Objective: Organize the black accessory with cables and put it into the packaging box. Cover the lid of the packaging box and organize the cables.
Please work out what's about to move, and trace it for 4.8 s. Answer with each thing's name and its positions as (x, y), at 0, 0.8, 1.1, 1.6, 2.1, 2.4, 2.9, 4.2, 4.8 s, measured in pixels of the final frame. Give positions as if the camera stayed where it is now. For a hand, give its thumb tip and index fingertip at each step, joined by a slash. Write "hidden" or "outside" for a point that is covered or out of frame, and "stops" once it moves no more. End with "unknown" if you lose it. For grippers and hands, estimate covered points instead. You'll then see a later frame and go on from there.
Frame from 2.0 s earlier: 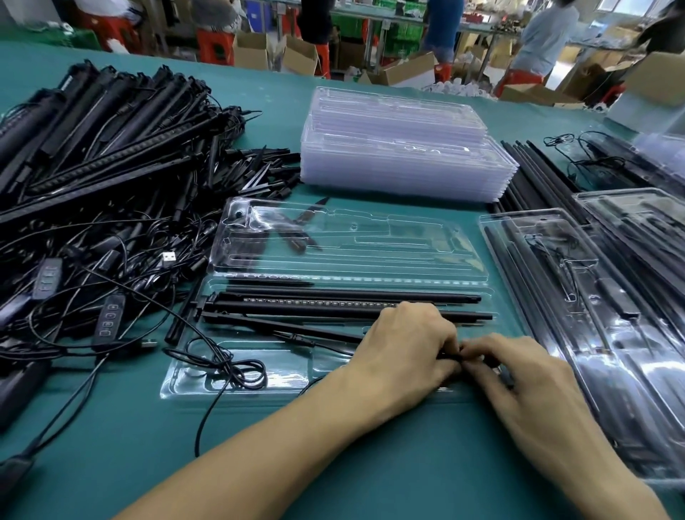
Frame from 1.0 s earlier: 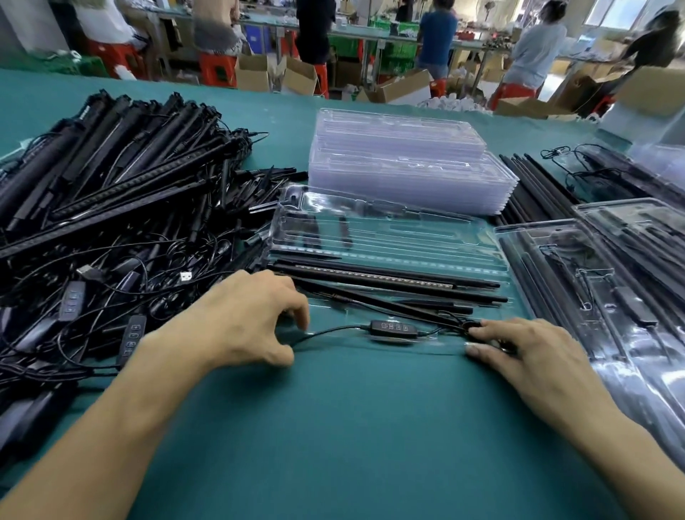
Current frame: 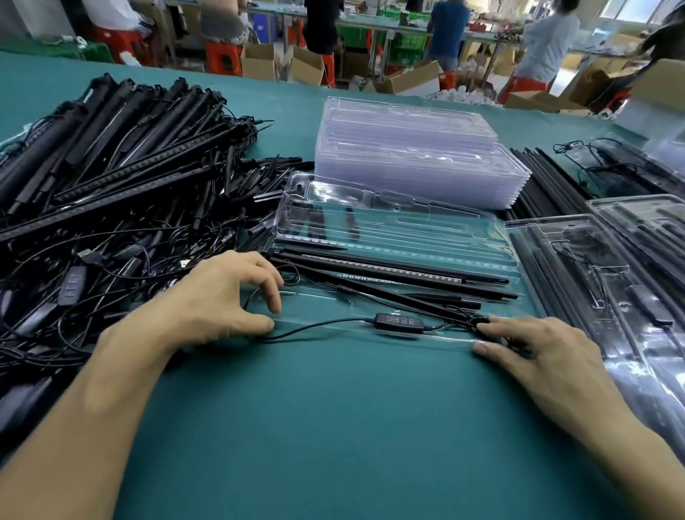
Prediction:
clear plastic clamshell box: (387, 269) (387, 269) (387, 269) (387, 269) (387, 269) (386, 271) (391, 266) (403, 295) (395, 297)
left hand: (281, 336)/(282, 314) (280, 294)/(300, 293) (266, 276)/(281, 267) (246, 264)/(235, 267) (274, 235)/(280, 237) (294, 215)/(280, 216) (293, 184)/(286, 182) (358, 352)/(371, 292) (381, 336)/(357, 320)
right hand: (478, 347)/(476, 330) (460, 345)/(472, 329) (460, 347)/(473, 333) (467, 348)/(473, 333) (475, 356)/(473, 340) (481, 367)/(478, 350) (484, 356)/(472, 338) (482, 363)/(480, 332) (489, 388)/(492, 347)

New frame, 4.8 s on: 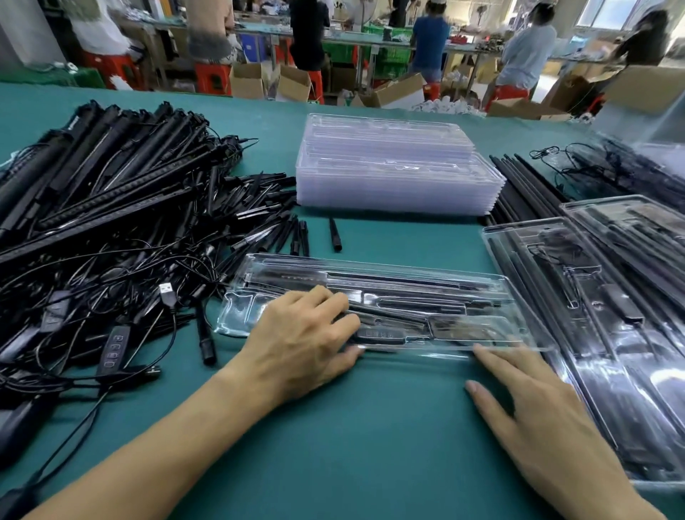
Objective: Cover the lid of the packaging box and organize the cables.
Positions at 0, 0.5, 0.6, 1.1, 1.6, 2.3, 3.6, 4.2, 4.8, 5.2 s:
clear plastic clamshell box: (375, 307) (371, 310) (371, 310) (363, 303) stops
left hand: (360, 346)/(338, 331) (355, 346)/(364, 329) (375, 348)/(368, 327) (378, 315)/(362, 308) (376, 345)/(355, 319) (358, 291)/(353, 308) (358, 295)/(360, 314) (360, 296)/(365, 310) (353, 296)/(359, 311) (362, 295)/(358, 314)
right hand: (467, 393)/(469, 352) (514, 350)/(536, 345) (516, 344)/(531, 349) (513, 323)/(518, 341) (509, 331)/(507, 339) (491, 340)/(506, 358) (505, 353)/(522, 365) (515, 371)/(548, 352) (493, 368)/(488, 355) (459, 401)/(468, 353)

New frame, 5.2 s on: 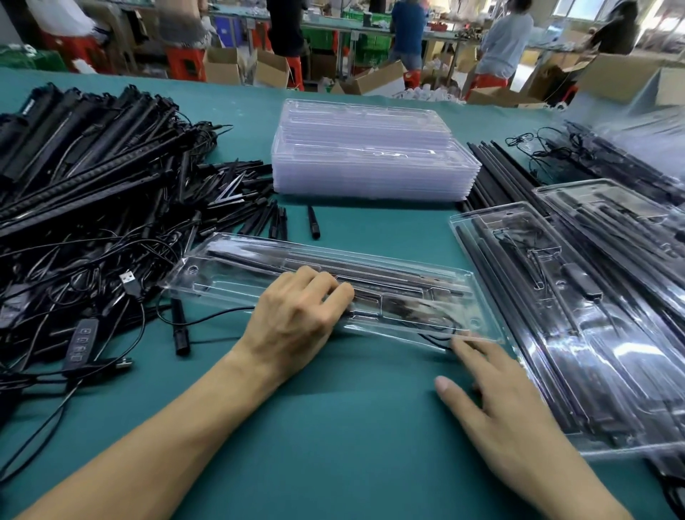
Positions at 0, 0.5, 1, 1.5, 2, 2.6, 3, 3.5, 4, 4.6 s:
left hand: (336, 278)/(335, 299) (320, 286)/(332, 301) (323, 291)/(336, 303) (320, 294)/(333, 307) (326, 287)/(334, 303) (324, 293)/(338, 305) (329, 289)/(348, 299) (338, 300)/(368, 299) (341, 302)/(368, 304) (329, 301)/(368, 302)
right hand: (434, 380)/(443, 334) (433, 361)/(435, 333) (438, 349)/(435, 323) (438, 375)/(440, 339) (437, 361)/(425, 323) (418, 358)/(414, 318) (420, 368)/(407, 322) (414, 360)/(415, 315) (423, 386)/(425, 334) (479, 308)/(477, 325)

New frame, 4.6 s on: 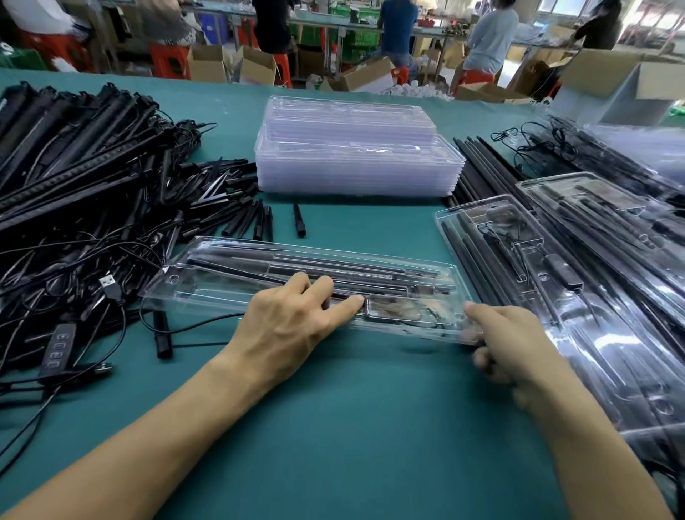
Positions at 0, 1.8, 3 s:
left hand: (313, 299)/(353, 299) (316, 286)/(320, 293) (304, 274)/(315, 284)
right hand: (463, 303)/(462, 319) (446, 319)/(465, 327) (451, 303)/(466, 320)

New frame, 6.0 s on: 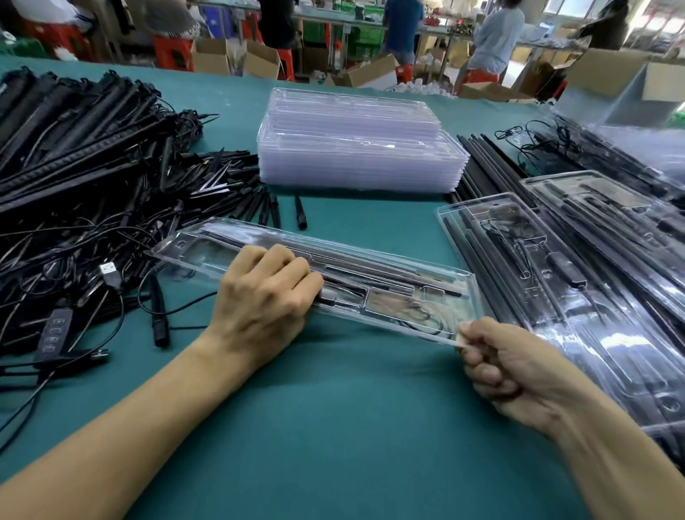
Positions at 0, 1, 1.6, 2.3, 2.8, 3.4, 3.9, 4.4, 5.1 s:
clear plastic clamshell box: (323, 279) (330, 266) (316, 255) (321, 258) (316, 258) (318, 265) (320, 261) (326, 264) (330, 257)
black LED light bars with USB cable and controller: (324, 281) (330, 270) (318, 259) (323, 261) (318, 261) (318, 268) (320, 264) (327, 268) (330, 260)
left hand: (295, 278)/(300, 286) (311, 270)/(301, 275) (305, 266)/(277, 260) (311, 262)/(291, 258) (302, 257)/(272, 260) (296, 263)/(272, 255) (296, 260)/(283, 258) (304, 264)/(283, 261) (305, 257)/(298, 256)
right hand: (455, 330)/(470, 344) (452, 330)/(457, 358) (438, 330)/(435, 353) (441, 320)/(448, 347) (435, 315)/(450, 341) (427, 335)/(435, 371) (425, 323)/(438, 355) (444, 330)/(444, 363) (431, 342)/(425, 373)

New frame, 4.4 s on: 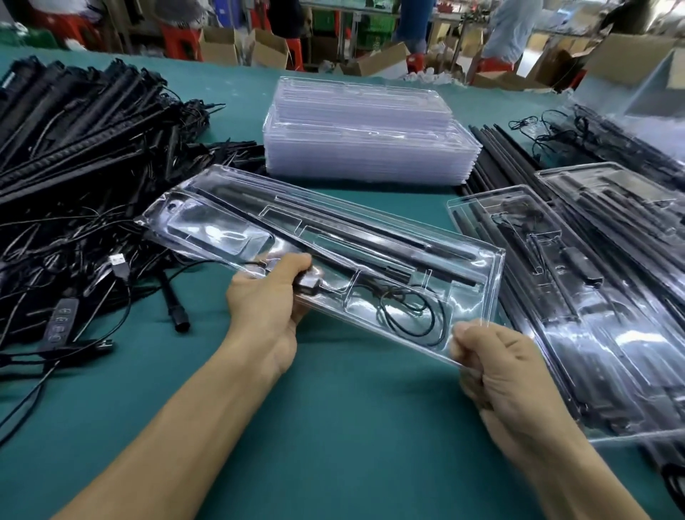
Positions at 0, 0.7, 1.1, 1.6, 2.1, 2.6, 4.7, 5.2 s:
clear plastic clamshell box: (332, 257) (336, 250) (339, 254) (401, 251) (470, 222) (422, 256) hidden hidden
black LED light bars with USB cable and controller: (333, 261) (336, 253) (340, 257) (401, 255) (470, 222) (419, 232) hidden hidden
left hand: (310, 256)/(288, 254) (311, 249)/(304, 248) (322, 255)/(303, 250) (396, 260)/(391, 273) (370, 343)/(358, 364) (401, 322)/(383, 291) unknown
right hand: (452, 326)/(452, 360) (439, 338)/(432, 370) (466, 322)/(461, 344) (394, 279)/(373, 288) (498, 229)/(472, 250) (476, 179)/(465, 198) unknown

